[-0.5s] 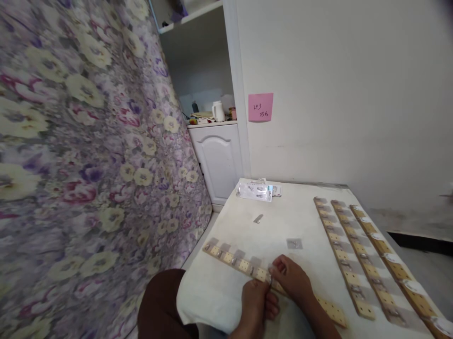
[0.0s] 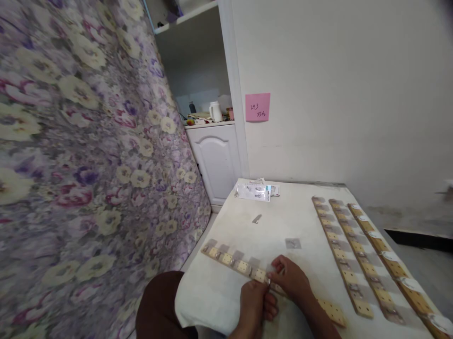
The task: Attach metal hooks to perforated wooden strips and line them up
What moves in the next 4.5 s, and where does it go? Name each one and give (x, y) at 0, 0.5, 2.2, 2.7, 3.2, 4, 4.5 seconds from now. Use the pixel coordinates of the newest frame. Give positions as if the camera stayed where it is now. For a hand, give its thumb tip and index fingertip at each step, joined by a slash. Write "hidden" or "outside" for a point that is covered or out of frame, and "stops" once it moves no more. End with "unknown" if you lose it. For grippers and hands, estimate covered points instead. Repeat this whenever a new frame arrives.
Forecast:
perforated wooden strip: (265, 279) (265, 278) (256, 256) stops
metal hook with clear pad: (270, 278) (270, 275) (263, 255) stops
metal hook with clear pad: (292, 243) (292, 243) (292, 243) (291, 241) (288, 254) (281, 301) (286, 312)
right hand: (271, 274)/(274, 269) (271, 274)/(273, 264) (281, 278)/(281, 271) (299, 241)/(297, 239) (299, 268)/(296, 268) (290, 305)/(283, 299) (292, 301)/(289, 295)

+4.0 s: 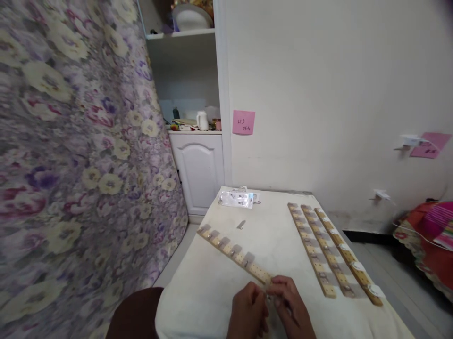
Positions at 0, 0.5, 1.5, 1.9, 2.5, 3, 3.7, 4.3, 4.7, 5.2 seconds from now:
metal hook with clear pad: (269, 297) (273, 307) (264, 273) stops
left hand: (263, 293)/(262, 302) (264, 289)/(263, 305) (259, 278)/(260, 292) (258, 277)/(261, 286) stops
right hand: (277, 297)/(271, 294) (278, 295)/(275, 291) (268, 269)/(267, 268) stops

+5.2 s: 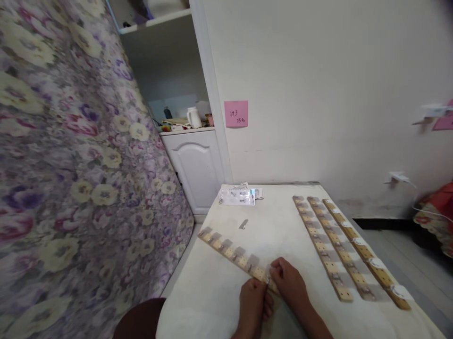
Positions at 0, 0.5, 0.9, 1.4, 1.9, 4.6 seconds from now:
metal hook with clear pad: (243, 224) (243, 224) (243, 224) (243, 224) (243, 224) (298, 274)
right hand: (275, 270)/(273, 270) (276, 270)/(274, 269) (272, 272)/(272, 267) (272, 275)/(272, 268) (273, 274)/(272, 264) (298, 287)/(303, 289)

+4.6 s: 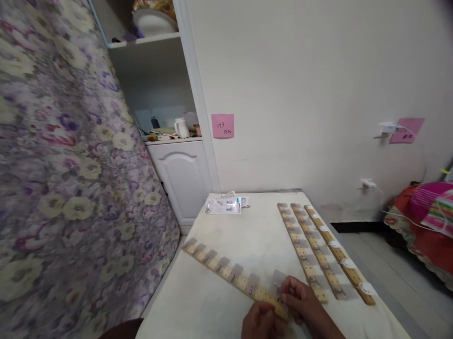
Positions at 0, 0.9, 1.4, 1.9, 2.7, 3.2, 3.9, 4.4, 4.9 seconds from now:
metal hook with clear pad: (278, 282) (273, 298) stops
right hand: (278, 296)/(284, 297) (278, 291)/(276, 291) (279, 290)/(275, 290) (279, 291)/(276, 290) (275, 294)/(275, 289) (275, 297)/(275, 290) (281, 287)/(278, 288) (280, 290)/(278, 290) (275, 296)/(276, 293)

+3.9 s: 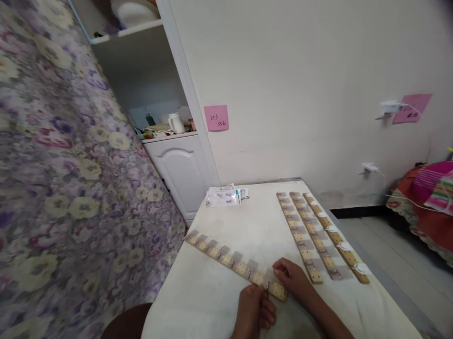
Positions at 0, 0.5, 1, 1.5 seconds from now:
right hand: (277, 271)/(275, 272) (276, 274)/(274, 274) (272, 279)/(273, 277) (272, 281)/(273, 275)

